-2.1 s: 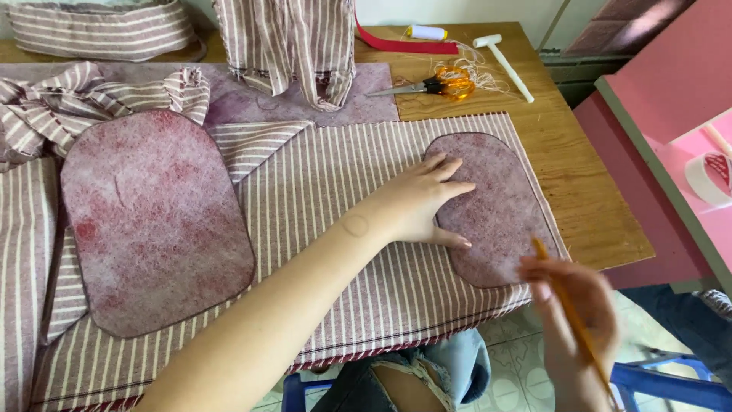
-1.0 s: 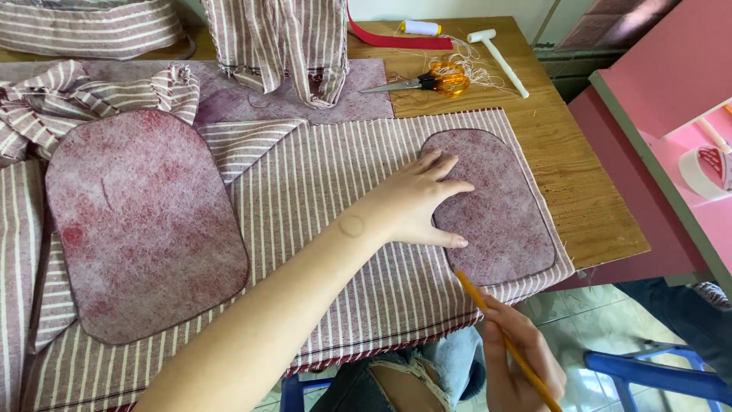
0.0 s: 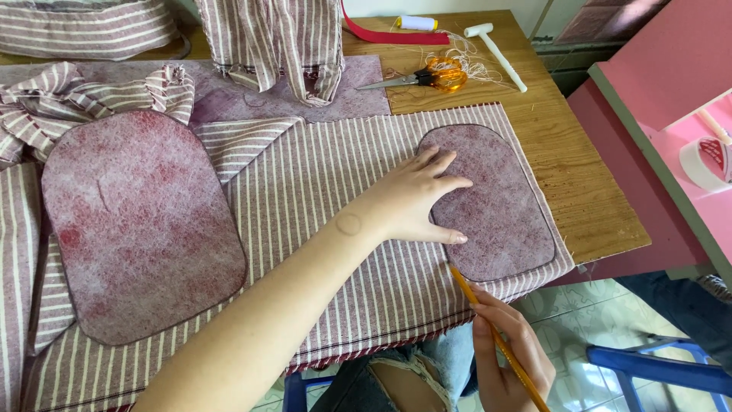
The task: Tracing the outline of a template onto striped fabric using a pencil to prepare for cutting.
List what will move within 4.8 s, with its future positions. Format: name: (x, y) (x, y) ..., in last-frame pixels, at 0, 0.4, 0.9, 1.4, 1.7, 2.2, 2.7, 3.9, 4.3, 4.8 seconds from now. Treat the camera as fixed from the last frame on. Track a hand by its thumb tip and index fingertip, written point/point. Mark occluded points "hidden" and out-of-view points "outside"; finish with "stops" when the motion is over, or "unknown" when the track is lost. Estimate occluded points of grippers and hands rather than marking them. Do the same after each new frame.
orange pencil: (503, 346) (499, 347) (503, 352) (511, 358) (513, 359) (517, 361) (526, 365) (535, 369) (547, 369) (561, 366)
left hand: (465, 244)/(474, 181) (465, 244)/(473, 181) (464, 245)/(473, 183) (462, 244)/(475, 191) (461, 248)/(476, 231) (472, 267)/(467, 248) (470, 276)/(467, 248) stops
right hand: (478, 318)/(474, 310) (477, 320)/(471, 311) (480, 329)/(475, 323) (487, 334)/(482, 327) (491, 336)/(484, 331) (497, 338)/(488, 335) (506, 343)/(497, 342) (515, 342)/(509, 341) (528, 341)/(522, 342) (539, 335)/(538, 337)

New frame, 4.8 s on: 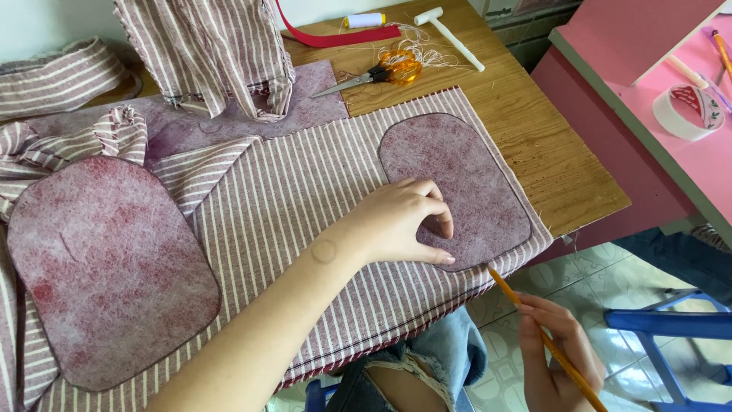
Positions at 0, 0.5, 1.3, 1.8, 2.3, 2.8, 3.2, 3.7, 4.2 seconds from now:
orange pencil: (549, 343) (569, 339) (571, 339) (575, 336) (583, 336) (607, 331) (670, 260) (614, 137) (602, 139)
right hand: (525, 315)/(523, 317) (544, 308)/(541, 308) (528, 302)/(537, 307) (533, 297)/(541, 309) (539, 293)/(549, 303) (566, 280)/(574, 288) (620, 201)/(614, 213) (513, 120)/(530, 145) (513, 120)/(529, 150)

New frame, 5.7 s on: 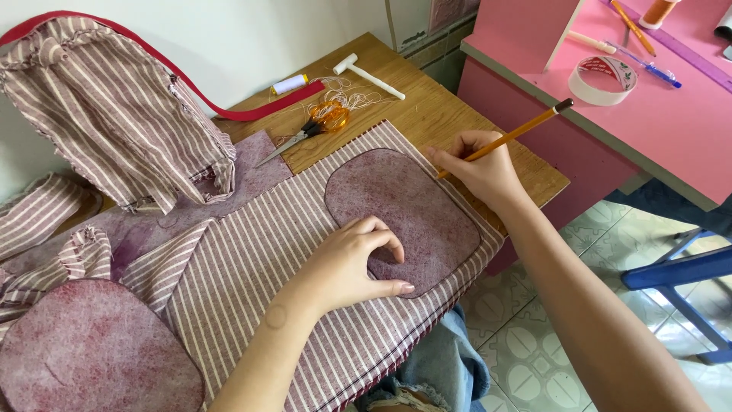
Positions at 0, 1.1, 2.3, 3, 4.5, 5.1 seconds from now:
orange pencil: (504, 140) (525, 128) (524, 129) (527, 128) (541, 131) (480, 271)
left hand: (405, 292)/(399, 265) (407, 267)/(370, 201) (405, 268)/(372, 206) (402, 263)/(369, 202) (401, 267)/(376, 197) (402, 264)/(378, 193)
right hand: (430, 150)/(451, 168) (476, 100)/(462, 145) (481, 103)/(465, 147) (482, 102)/(468, 145) (495, 101)/(476, 136) (393, 262)/(418, 289)

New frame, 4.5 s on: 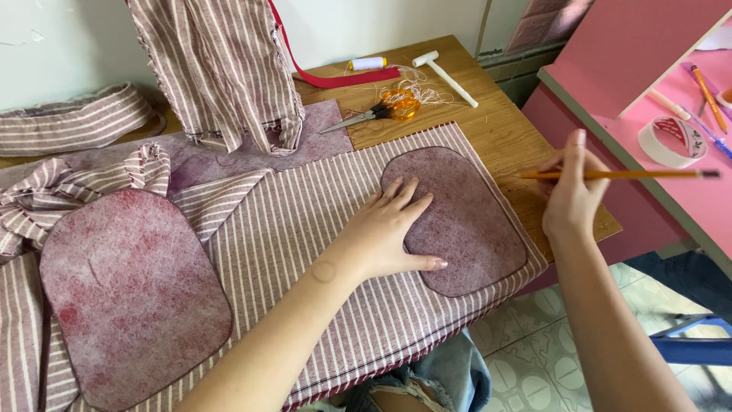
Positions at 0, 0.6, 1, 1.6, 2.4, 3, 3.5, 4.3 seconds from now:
orange pencil: (618, 175) (533, 291) (527, 299) (533, 306) (549, 305) (548, 280) (550, 288) (548, 291)
left hand: (444, 268)/(431, 195) (445, 266)/(434, 192) (444, 267)/(435, 192) (445, 268)/(445, 196) (433, 265)/(448, 254) (450, 283)/(449, 240) stops
right hand: (579, 134)/(547, 163) (443, 261)/(460, 293) (442, 263)/(454, 292) (446, 268)/(467, 298) (459, 272)/(480, 302) (448, 269)/(472, 295) (452, 268)/(478, 298) (447, 270)/(471, 297)

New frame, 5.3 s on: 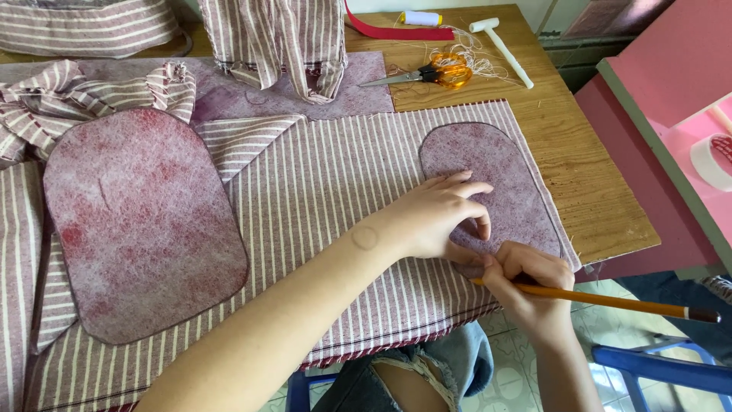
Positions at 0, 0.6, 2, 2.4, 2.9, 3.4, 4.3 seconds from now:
orange pencil: (594, 299) (598, 300) (601, 305) (602, 306) (612, 309) (608, 313) (575, 272)
left hand: (482, 273)/(478, 234) (482, 272)/(478, 236) (471, 265)/(479, 244) (485, 274)/(480, 230) (473, 265)/(480, 243) (471, 266)/(479, 243) (468, 226)/(484, 211)
right hand: (482, 258)/(508, 292) (486, 261)/(509, 295) (491, 265)/(524, 295) (489, 263)/(513, 296) (503, 265)/(526, 295) (500, 266)/(525, 302) (466, 238)/(477, 261)

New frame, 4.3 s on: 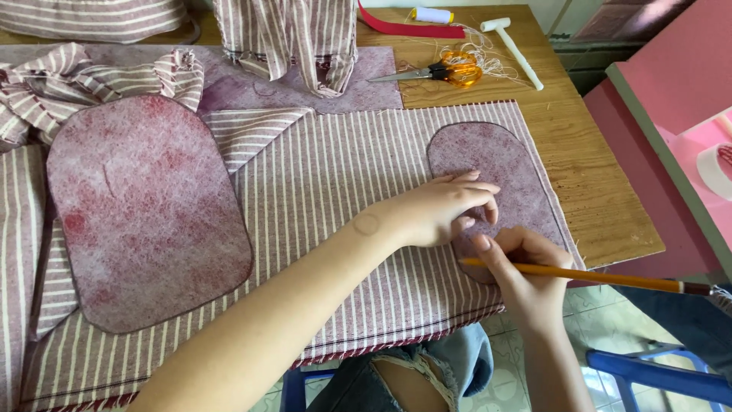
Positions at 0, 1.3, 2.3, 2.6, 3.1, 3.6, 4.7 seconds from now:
orange pencil: (583, 276) (585, 270) (582, 272) (574, 277) (568, 289) (579, 289) (609, 283)
right hand: (474, 238)/(484, 261) (508, 215)/(495, 250) (493, 220)/(490, 246) (471, 228)/(479, 252) (473, 237)/(482, 267) (478, 242)/(495, 279) (509, 235)/(515, 270)

